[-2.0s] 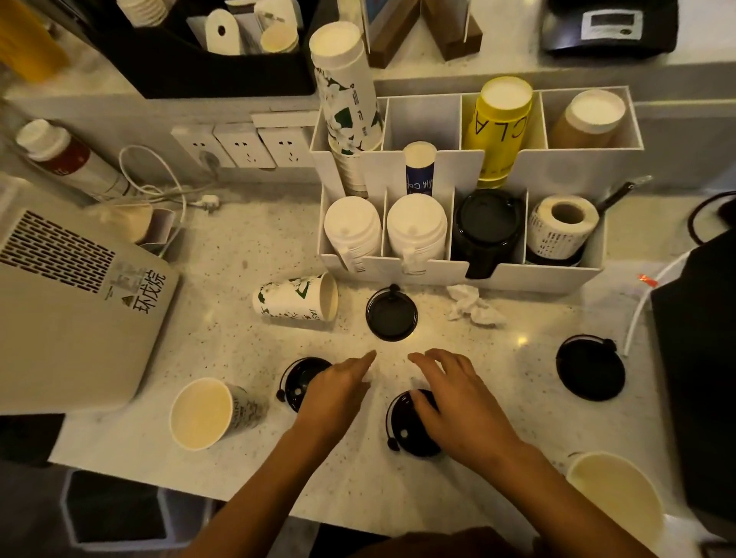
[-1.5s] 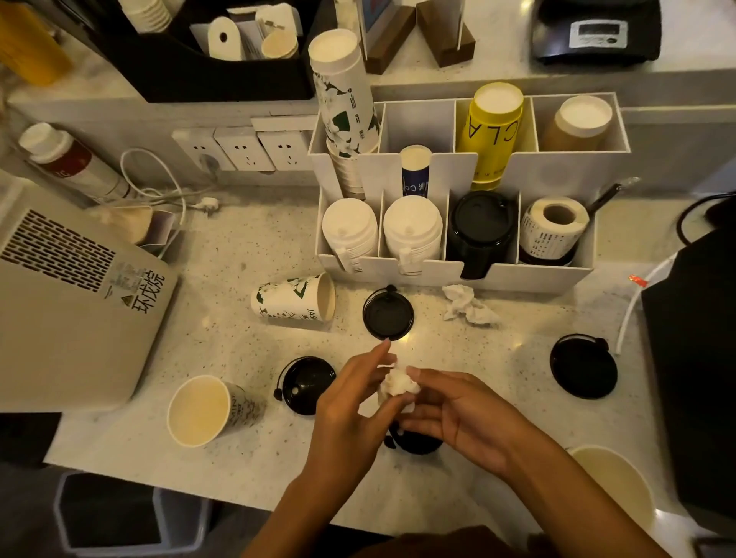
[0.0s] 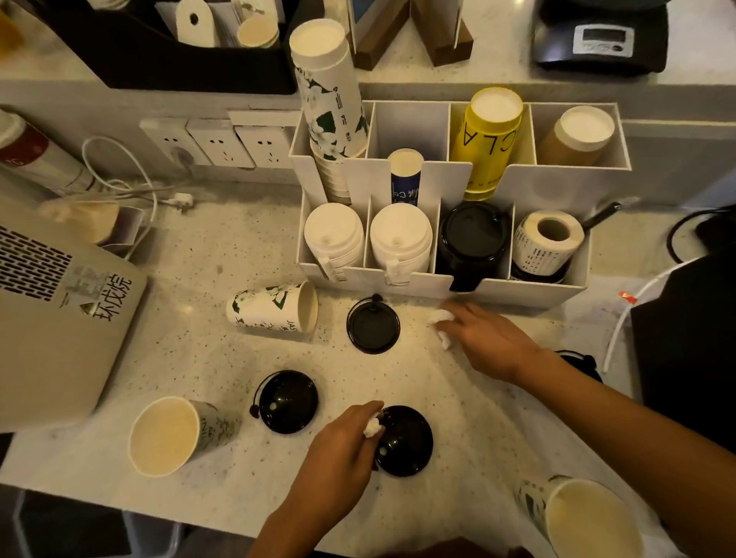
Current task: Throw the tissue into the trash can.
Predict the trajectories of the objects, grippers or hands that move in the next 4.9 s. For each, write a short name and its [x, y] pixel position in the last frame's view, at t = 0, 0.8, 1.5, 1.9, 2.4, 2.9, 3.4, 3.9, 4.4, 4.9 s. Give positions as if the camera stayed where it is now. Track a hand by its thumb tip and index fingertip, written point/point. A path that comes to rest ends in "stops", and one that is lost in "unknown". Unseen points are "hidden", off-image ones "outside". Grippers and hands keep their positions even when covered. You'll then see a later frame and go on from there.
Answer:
crumpled white tissue: [373, 427] [349, 427] [299, 463] [245, 468] [283, 536] outside outside outside outside outside
crumpled white tissue: [443, 328] [474, 353] [465, 436] [403, 477] outside outside outside outside outside outside
left hand: [380, 424]/[385, 393] [361, 428]/[372, 411] [312, 456]/[328, 462] [253, 472]/[278, 458] [288, 533]/[314, 490] outside outside outside outside outside
right hand: [466, 344]/[434, 320] [484, 356]/[472, 357] [441, 414]/[437, 407] [379, 448]/[391, 464] outside outside outside outside outside outside

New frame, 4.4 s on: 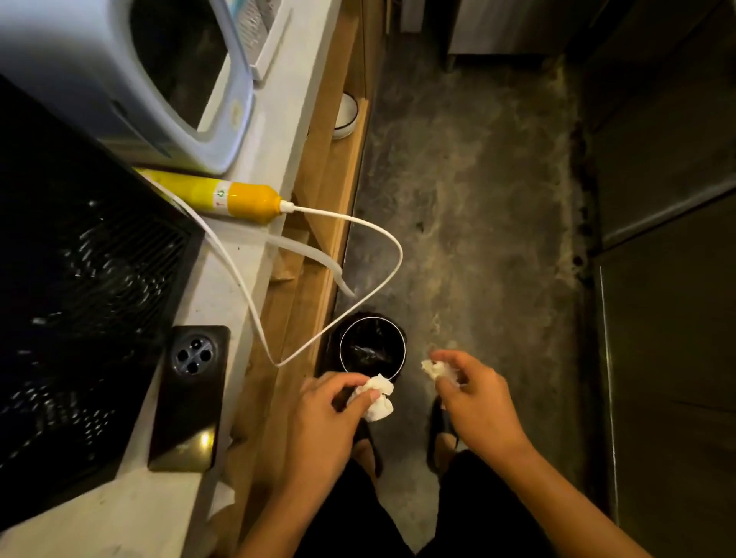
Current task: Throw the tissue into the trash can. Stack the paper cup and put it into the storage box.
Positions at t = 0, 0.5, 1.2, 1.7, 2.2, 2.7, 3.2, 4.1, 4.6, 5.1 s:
crumpled white tissue: [376, 397] [377, 354] [378, 355] [374, 355] [374, 355] [374, 355] hidden hidden hidden hidden
crumpled white tissue: [436, 369] [423, 347] [408, 344] [404, 343] [376, 349] [382, 353] hidden hidden hidden hidden
left hand: [375, 391]/[374, 380] [377, 354]/[373, 352] [378, 353]/[375, 352] [377, 351]/[371, 344] [371, 361]/[361, 342] [374, 368]/[362, 346] [425, 354]/[416, 320] outside unknown
right hand: [441, 381]/[426, 357] [421, 349]/[415, 339] [407, 347]/[404, 339] [403, 344]/[401, 337] [371, 348]/[376, 346] [380, 355]/[383, 349] [442, 342]/[451, 321] outside unknown

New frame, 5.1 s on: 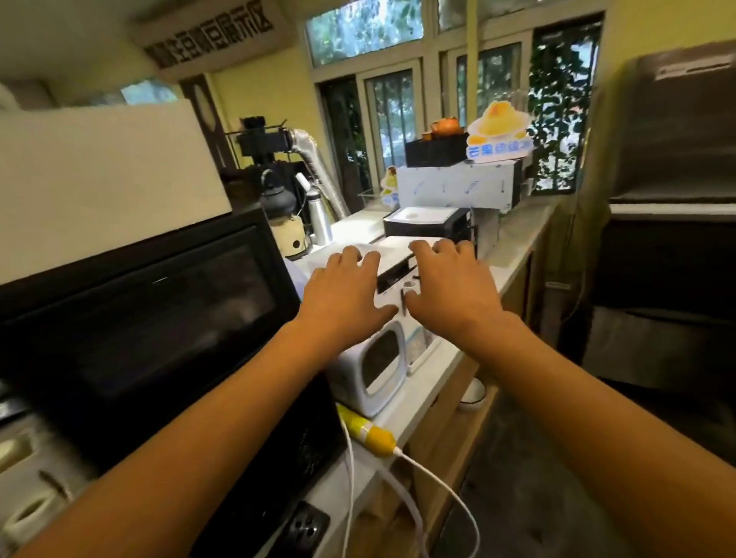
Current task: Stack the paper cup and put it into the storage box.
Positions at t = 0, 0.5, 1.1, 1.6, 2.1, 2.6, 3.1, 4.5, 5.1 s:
left hand: [399, 302]/[378, 253] [58, 409]/[12, 337] unknown
right hand: [402, 290]/[413, 241] [76, 395]/[81, 321] outside outside outside outside outside outside outside

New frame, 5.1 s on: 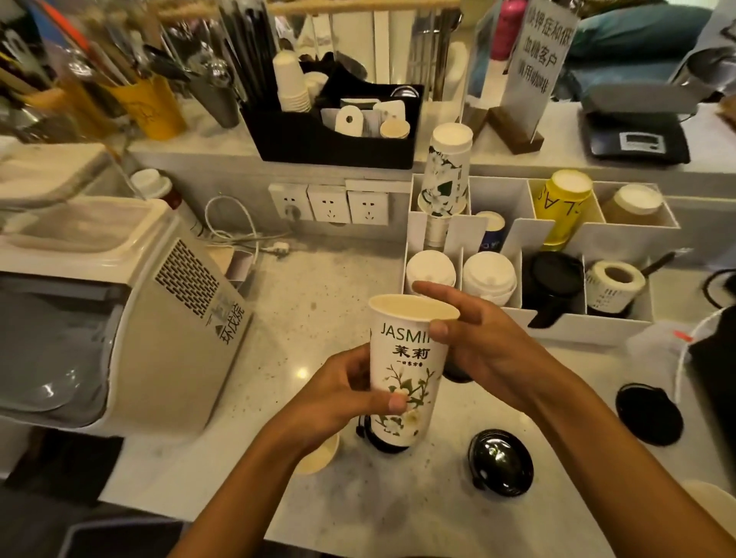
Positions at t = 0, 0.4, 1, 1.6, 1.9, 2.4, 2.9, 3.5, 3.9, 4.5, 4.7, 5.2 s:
jasmine-print paper cup: [407, 368] [392, 388] [346, 377] [353, 362] [367, 358] [370, 354] [358, 358] [343, 372] [359, 392] [414, 435] [449, 457] [558, 523]
jasmine-print paper cup: [319, 457] [319, 457] [319, 457] [308, 432] [317, 452] [328, 459] [321, 451] [320, 450] [328, 456] [387, 467] [420, 483] [557, 537]
left hand: [403, 410]/[405, 363] [374, 429]/[368, 373] [309, 495]/[263, 424] [331, 464]/[302, 410] [334, 470]/[317, 420] [335, 470]/[329, 419] [313, 437]/[344, 430] [311, 431]/[351, 434] [322, 435]/[356, 431] [432, 501]/[405, 422] [468, 527]/[454, 448] [554, 544]/[542, 492]
right hand: [418, 336]/[411, 289] [407, 352]/[386, 317] [346, 349]/[343, 312] [355, 329]/[368, 301] [378, 334]/[382, 304] [382, 331]/[384, 301] [359, 362]/[355, 318] [344, 396]/[337, 353] [342, 376]/[338, 352] [389, 461]/[398, 383] [423, 487]/[434, 403] [540, 536]/[558, 456]

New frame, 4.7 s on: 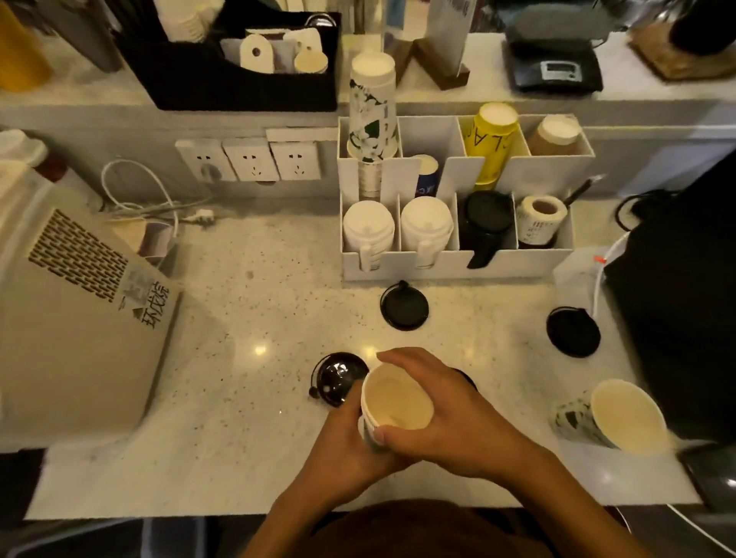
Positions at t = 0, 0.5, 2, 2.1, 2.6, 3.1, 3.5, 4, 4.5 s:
jasmine-print paper cup: [397, 400] [501, 439] [534, 436] [533, 436] [535, 437] [512, 430] [505, 435] hidden hidden
jasmine-print paper cup: [369, 429] [498, 451] [535, 453] [535, 453] [536, 453] [517, 456] [512, 458] [524, 457] [523, 457]
green-leaf print paper cup: [613, 416] [613, 416] [613, 416] [613, 416] [689, 389] [703, 432] [616, 432] [540, 437] [520, 429]
left hand: [420, 460]/[402, 391] [499, 458]/[487, 415] [553, 471]/[526, 407] [552, 471]/[525, 408] [554, 469]/[527, 407] [553, 467]/[526, 403] [548, 465]/[523, 416] [539, 449]/[518, 406] [524, 465]/[518, 430]
right hand: [372, 433]/[377, 351] [484, 454]/[497, 381] [587, 404]/[602, 359] [587, 422]/[619, 368] [729, 410]/[718, 350] outside/[680, 357] [590, 479]/[580, 375] [530, 469]/[537, 384] [509, 433]/[506, 384]

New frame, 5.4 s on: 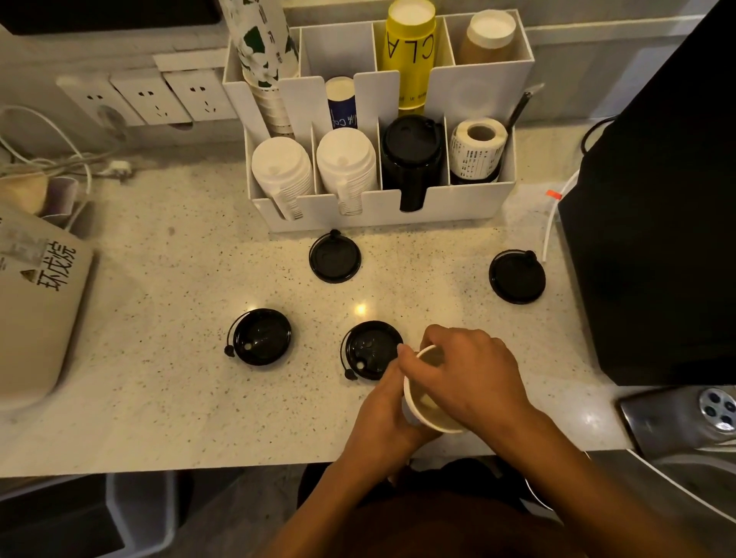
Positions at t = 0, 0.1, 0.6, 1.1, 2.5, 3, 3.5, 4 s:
jasmine-print paper cup: [412, 411] [411, 411] [425, 373] [439, 331] outside outside outside outside
green-leaf print paper cup: [428, 397] [427, 397] [432, 397] [471, 391] hidden hidden hidden hidden
left hand: [458, 412]/[432, 360] [455, 414]/[432, 361] [417, 369]/[457, 422] [446, 363]/[446, 346] [216, 57]/outside outside outside [266, 36]/outside
right hand: [397, 346]/[421, 350] [398, 345]/[421, 347] [408, 340]/[428, 348] [431, 377]/[459, 319] [182, 70]/outside outside [232, 14]/outside [251, 55]/outside

